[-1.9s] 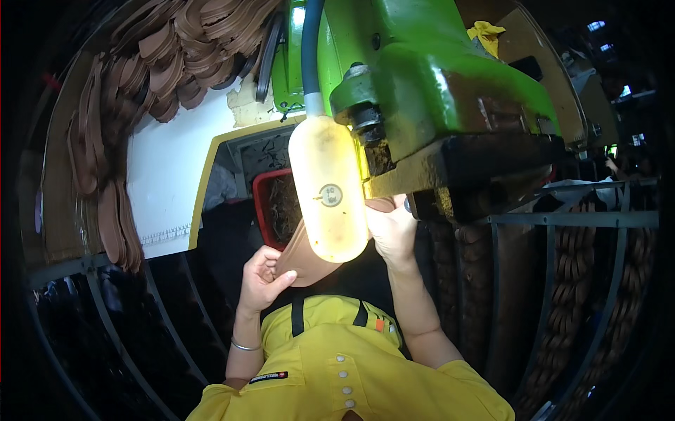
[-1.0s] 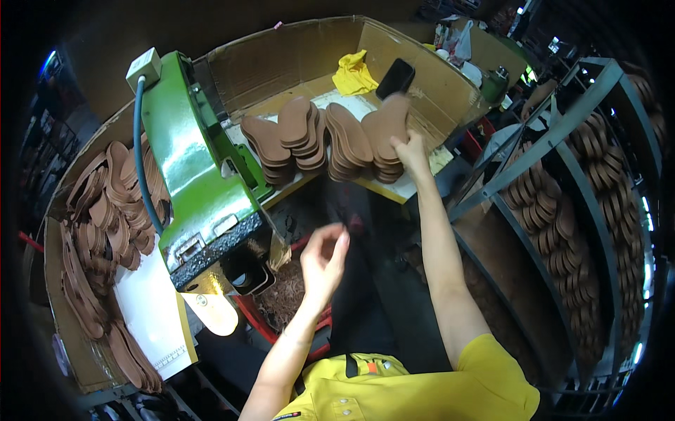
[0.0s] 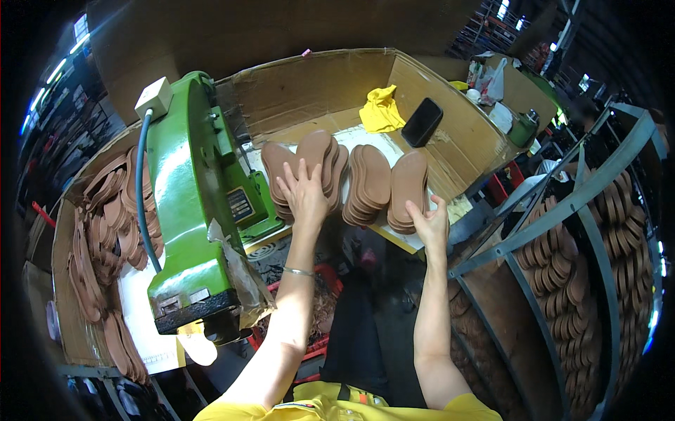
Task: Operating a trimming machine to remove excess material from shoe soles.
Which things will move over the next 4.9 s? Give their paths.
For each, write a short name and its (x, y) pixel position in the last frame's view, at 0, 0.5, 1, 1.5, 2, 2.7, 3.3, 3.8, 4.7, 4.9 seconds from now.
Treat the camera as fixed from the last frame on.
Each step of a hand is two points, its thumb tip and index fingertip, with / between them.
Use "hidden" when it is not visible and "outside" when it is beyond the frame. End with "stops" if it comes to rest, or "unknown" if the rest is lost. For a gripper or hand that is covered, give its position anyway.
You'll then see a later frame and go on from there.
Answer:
brown shoe sole: (121, 345) (121, 345) (104, 355) (235, 368) (284, 351) (290, 329) (224, 357) (275, 354) (250, 343) (221, 351)
left hand: (315, 193)/(317, 165) (327, 237)/(331, 216) (128, 355)/(109, 358) (254, 388)/(219, 343) (284, 328)/(279, 326) (274, 337)/(266, 326) (228, 371)/(226, 360) (288, 326)/(282, 317) (242, 348)/(234, 331) (225, 355)/(217, 346)
right hand: (408, 207)/(435, 199) (400, 214)/(427, 203) (361, 289)/(375, 273) (299, 332)/(293, 318) (323, 373)/(320, 354) (361, 279)/(359, 264) (285, 325)/(282, 307) (303, 348)/(309, 322) (328, 309)/(327, 290) (296, 324)/(287, 315)

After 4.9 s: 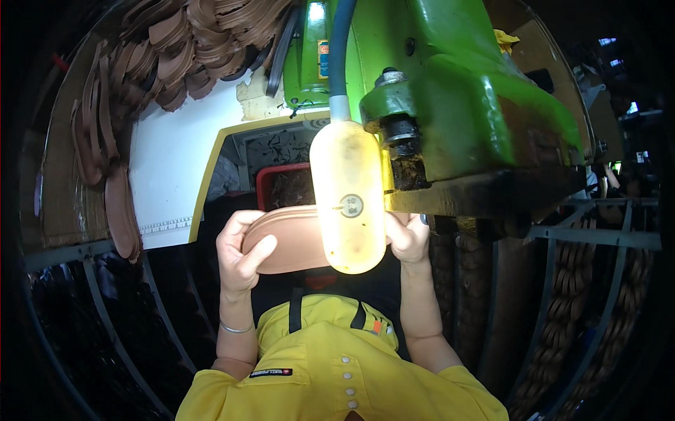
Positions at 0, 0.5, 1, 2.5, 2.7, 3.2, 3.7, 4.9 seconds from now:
brown shoe sole: (314, 238) (344, 251) (396, 216) (541, 136) (541, 136) hidden hidden hidden
brown shoe sole: (122, 213) (122, 213) (122, 213) (137, 114) (153, 98) (275, 219) (379, 240) (344, 233)
left hand: (274, 238)/(265, 222) (341, 277)/(333, 267) (343, 215)/(347, 202) (146, 138)/(117, 144) (160, 129)/(126, 126) (256, 255)/(218, 230) (382, 221)/(379, 214) (295, 248)/(288, 230)
right hand: (381, 218)/(378, 204) (359, 205)/(367, 191) (467, 199)/(464, 193) (411, 109)/(393, 102) (403, 163)/(388, 159) (355, 200)/(325, 201) (360, 278)/(361, 259) (407, 223)/(416, 196)

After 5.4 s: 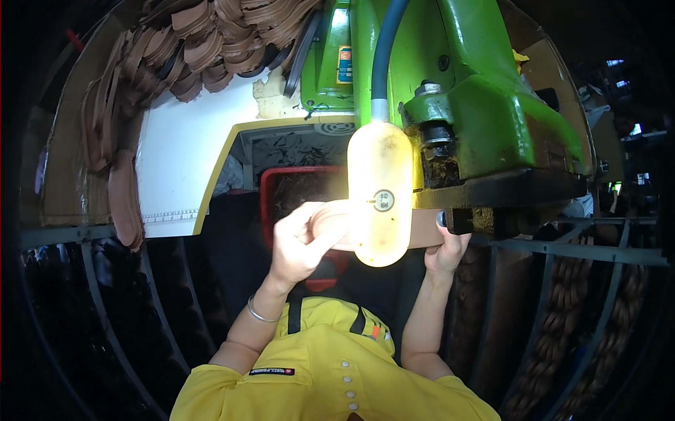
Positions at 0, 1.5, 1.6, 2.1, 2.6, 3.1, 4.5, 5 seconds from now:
brown shoe sole: (378, 226) (373, 254) (372, 256) (409, 236) (409, 233) (357, 224) (378, 256) (367, 243)
left hand: (341, 232)/(339, 209) (358, 227)/(362, 214) (357, 227)/(361, 212) (362, 234)/(364, 213) (371, 232)/(370, 224) (315, 215)/(311, 197) (369, 218)/(369, 210) (344, 249)/(355, 227)
right hand: (443, 224)/(451, 204) (370, 262)/(376, 242) (364, 280)/(368, 259) (459, 241)/(461, 227) (466, 237)/(472, 222) (434, 209)/(429, 200) (377, 298)/(377, 288) (380, 244)/(394, 229)

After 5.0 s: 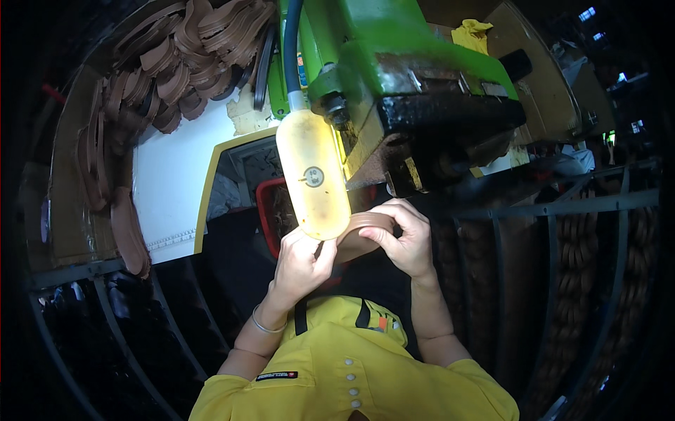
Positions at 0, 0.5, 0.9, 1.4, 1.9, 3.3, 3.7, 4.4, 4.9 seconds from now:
brown shoe sole: (353, 234) (353, 247) (345, 245) (384, 234) (317, 228) hidden hidden hidden hidden
brown shoe sole: (129, 232) (129, 232) (129, 232) (129, 232) (129, 232) (206, 211) (362, 242) (387, 232) (335, 222)
left hand: (332, 243)/(339, 220) (356, 213)/(350, 204) (322, 224)/(313, 210) (342, 222)/(333, 203) (259, 242)/(253, 231) (211, 260)/(184, 225) (337, 244)/(322, 200) (363, 219)/(357, 206) (300, 231)/(297, 213)
right hand: (365, 232)/(376, 216) (376, 210)/(381, 197) (340, 228)/(347, 212) (411, 259)/(411, 248) (374, 209)/(380, 196) (361, 201)/(360, 185) (400, 248)/(404, 232) (408, 257)/(415, 238) (411, 209)/(413, 189)

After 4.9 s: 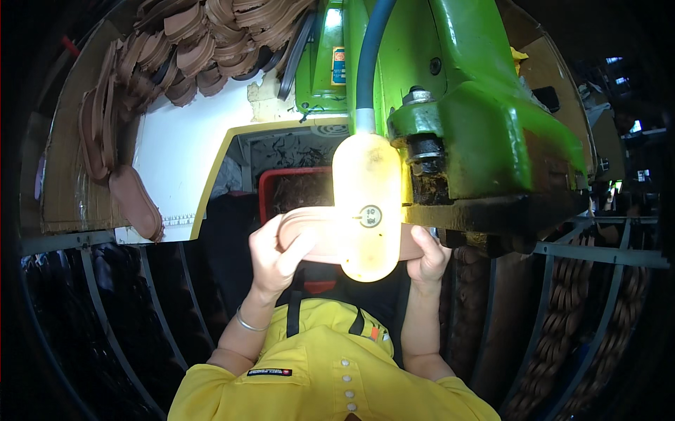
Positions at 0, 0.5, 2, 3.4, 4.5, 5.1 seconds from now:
brown shoe sole: (350, 236) (350, 261) (420, 245) (375, 243) (363, 271) (371, 262)
left hand: (310, 238)/(309, 219) (340, 254)/(340, 238) (366, 244)/(366, 228) (348, 231)/(338, 215) (355, 261)/(341, 242) (303, 227)/(297, 212)
right hand: (424, 230)/(428, 210) (372, 224)/(390, 208) (465, 241)/(468, 227) (422, 215)/(426, 196) (362, 232)/(376, 224) (343, 225)/(352, 224)

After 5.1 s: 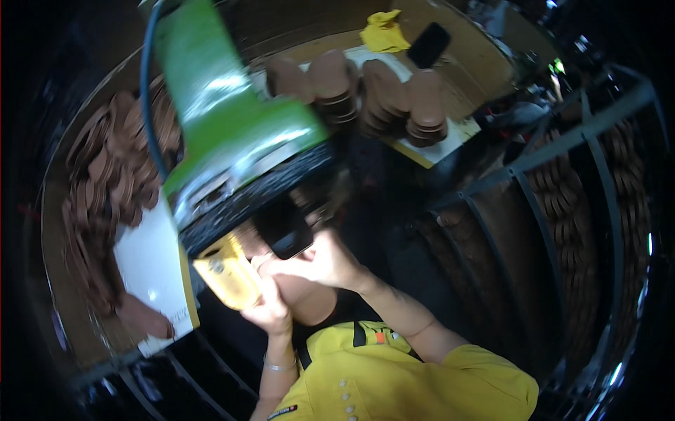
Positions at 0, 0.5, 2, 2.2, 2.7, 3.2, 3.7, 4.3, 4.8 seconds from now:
brown shoe sole: (301, 286) (448, 102) hidden hidden hidden hidden hidden hidden hidden
brown shoe sole: (143, 316) (140, 313) (335, 248) (310, 255) (348, 237) (285, 270) (291, 298) (318, 279) (326, 281)
left hand: (262, 278)/(253, 268) (156, 310)/(143, 316) (303, 263)/(296, 248) (279, 271)/(273, 253) (319, 257)/(314, 242) (253, 282)/(248, 263) (284, 328)/(279, 317) (316, 255)/(311, 240) (316, 251)/(312, 252)
right hand: (286, 263)/(296, 257) (451, 133)/(472, 118) (392, 210)/(398, 187) (376, 210)/(377, 183) (413, 176)/(415, 154) (363, 221)/(362, 197) (310, 252)/(314, 232) (337, 288)/(337, 256) (329, 325)/(319, 303)

